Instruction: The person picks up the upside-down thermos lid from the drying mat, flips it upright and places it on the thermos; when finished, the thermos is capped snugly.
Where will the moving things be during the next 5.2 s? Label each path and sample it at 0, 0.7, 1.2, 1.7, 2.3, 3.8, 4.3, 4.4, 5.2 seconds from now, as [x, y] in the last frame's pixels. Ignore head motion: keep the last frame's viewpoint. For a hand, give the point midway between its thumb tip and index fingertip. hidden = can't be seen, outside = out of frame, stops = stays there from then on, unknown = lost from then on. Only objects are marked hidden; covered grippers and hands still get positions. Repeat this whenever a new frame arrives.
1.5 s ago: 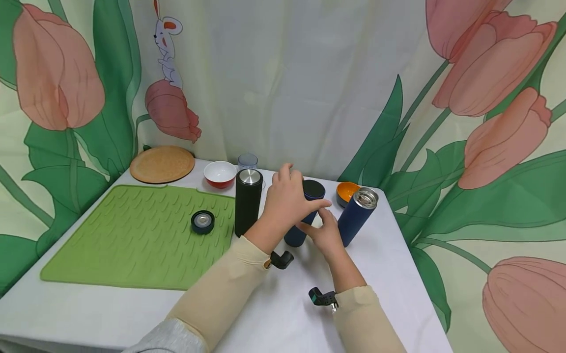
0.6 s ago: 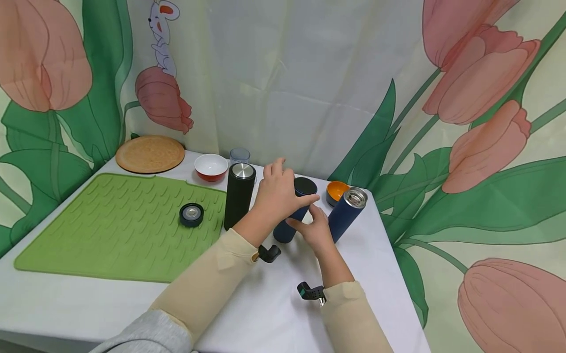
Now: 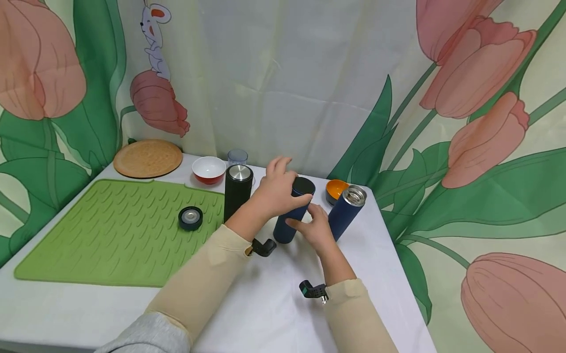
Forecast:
left hand: [306, 188] [309, 191] [309, 191] [308, 190] [295, 199] [191, 222] [191, 224] [191, 226] [195, 230]
right hand: [295, 210] [295, 211] [296, 212] [297, 212] [297, 217] [308, 248] [304, 231] [302, 220] [301, 217]

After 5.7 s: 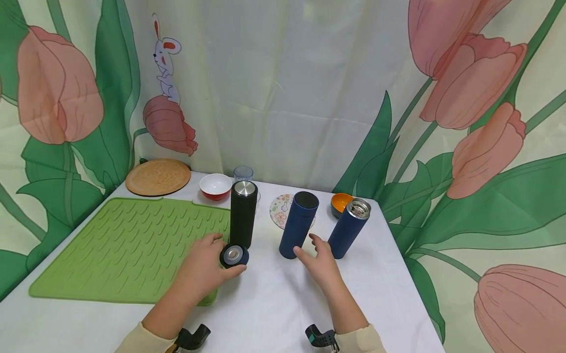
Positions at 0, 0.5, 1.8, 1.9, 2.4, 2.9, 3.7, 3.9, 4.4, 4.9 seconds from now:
blue thermos lid with steel top: [233, 256] [256, 256] [280, 258] [282, 256] [275, 259] [278, 251] [279, 262] [281, 267] [308, 283] [361, 220]
left hand: [236, 258] [261, 260] [282, 263] [281, 263] [282, 255] [281, 251] [288, 266] [290, 270] [318, 282] [371, 225]
right hand: [305, 241] [304, 249] [283, 260] [285, 258] [282, 265] [297, 249] [310, 241] [360, 226] [354, 228] unknown

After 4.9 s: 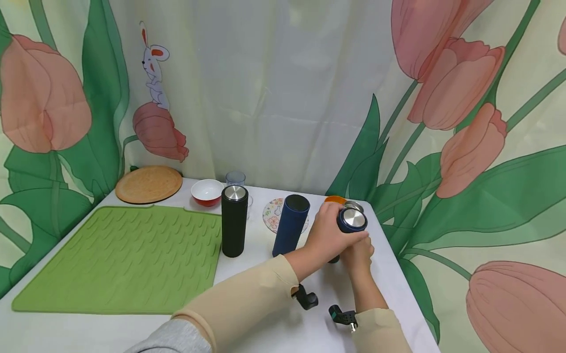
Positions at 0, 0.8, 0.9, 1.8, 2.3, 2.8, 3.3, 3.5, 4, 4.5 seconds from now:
blue thermos lid with steel top: [352, 221] [354, 206] stops
left hand: [362, 225] [362, 206] [361, 206] [359, 208] [359, 206] [359, 203] [362, 203] stops

